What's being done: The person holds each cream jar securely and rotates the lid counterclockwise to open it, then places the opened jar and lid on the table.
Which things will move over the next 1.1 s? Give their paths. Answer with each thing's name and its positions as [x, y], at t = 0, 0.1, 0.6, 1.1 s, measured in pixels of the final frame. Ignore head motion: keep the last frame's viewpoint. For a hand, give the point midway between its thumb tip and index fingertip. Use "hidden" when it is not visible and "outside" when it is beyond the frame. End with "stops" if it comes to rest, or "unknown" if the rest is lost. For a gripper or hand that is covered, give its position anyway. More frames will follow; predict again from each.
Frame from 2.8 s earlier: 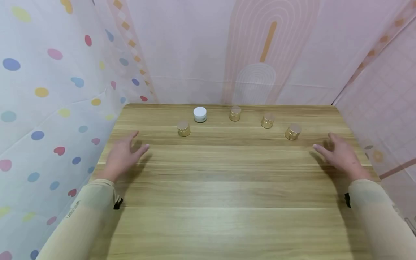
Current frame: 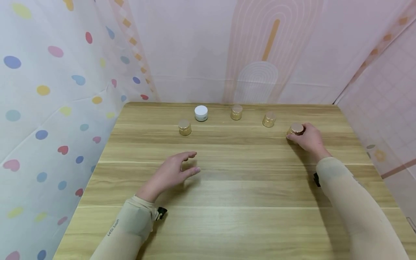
small gold cream jar: [295, 133] [295, 133] [302, 131] [271, 135]
gold jar lid with white lining: [297, 129] [298, 128] [299, 127] [267, 131]
right hand: [283, 132] [283, 132] [281, 132] [254, 139]

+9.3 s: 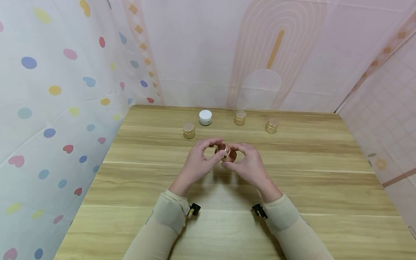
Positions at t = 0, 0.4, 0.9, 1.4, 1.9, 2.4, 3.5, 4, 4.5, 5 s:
small gold cream jar: [231, 155] [231, 156] [232, 155] [232, 155] [232, 156] [233, 157] [230, 160] [230, 163] [229, 164] [241, 161]
gold jar lid with white lining: [223, 151] [223, 151] [224, 150] [223, 150] [223, 151] [224, 152] [222, 154] [220, 158] [218, 155] [216, 155]
left hand: [215, 146] [214, 146] [213, 148] [215, 146] [215, 148] [214, 150] [217, 154] [218, 161] [214, 157] [211, 157]
right hand: [214, 155] [214, 155] [215, 154] [215, 154] [214, 155] [217, 156] [214, 159] [213, 164] [217, 165] [228, 162]

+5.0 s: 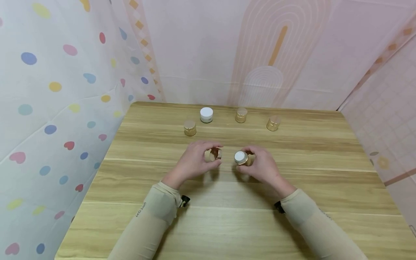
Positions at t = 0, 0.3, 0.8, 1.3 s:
small gold cream jar: [242, 159] [250, 157] [264, 151] [261, 140]
gold jar lid with white lining: [216, 153] [217, 154] [231, 152] [245, 136]
left hand: [212, 154] [213, 155] [224, 154] [236, 137]
right hand: [229, 160] [238, 158] [252, 152] [249, 141]

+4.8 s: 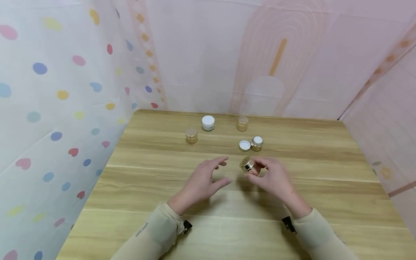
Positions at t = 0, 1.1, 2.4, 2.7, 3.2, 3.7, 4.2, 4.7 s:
small gold cream jar: [252, 168] [232, 169] stops
gold jar lid with white lining: [246, 164] [225, 164] [226, 161] [226, 162] [226, 162] [226, 162] stops
left hand: [220, 168] [218, 161] [215, 158] [216, 160] [216, 160] [215, 160] stops
right hand: [238, 170] [216, 165] stops

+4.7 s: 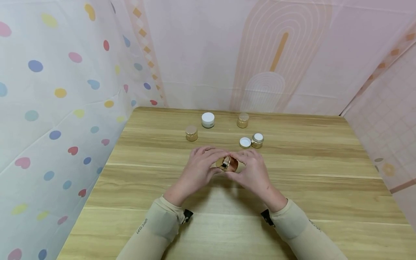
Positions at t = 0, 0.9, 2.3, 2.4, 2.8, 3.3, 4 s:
small gold cream jar: [233, 165] [233, 166] [249, 163] [253, 161] [263, 153] stops
gold jar lid with white lining: [224, 162] [222, 163] [219, 163] [221, 160] [240, 154] [248, 153] [249, 153]
left hand: [216, 161] [214, 162] [211, 164] [213, 162] [230, 157] [238, 155] [238, 157]
right hand: [218, 162] [217, 164] [237, 164] [241, 162] [251, 154] [249, 153] [248, 153]

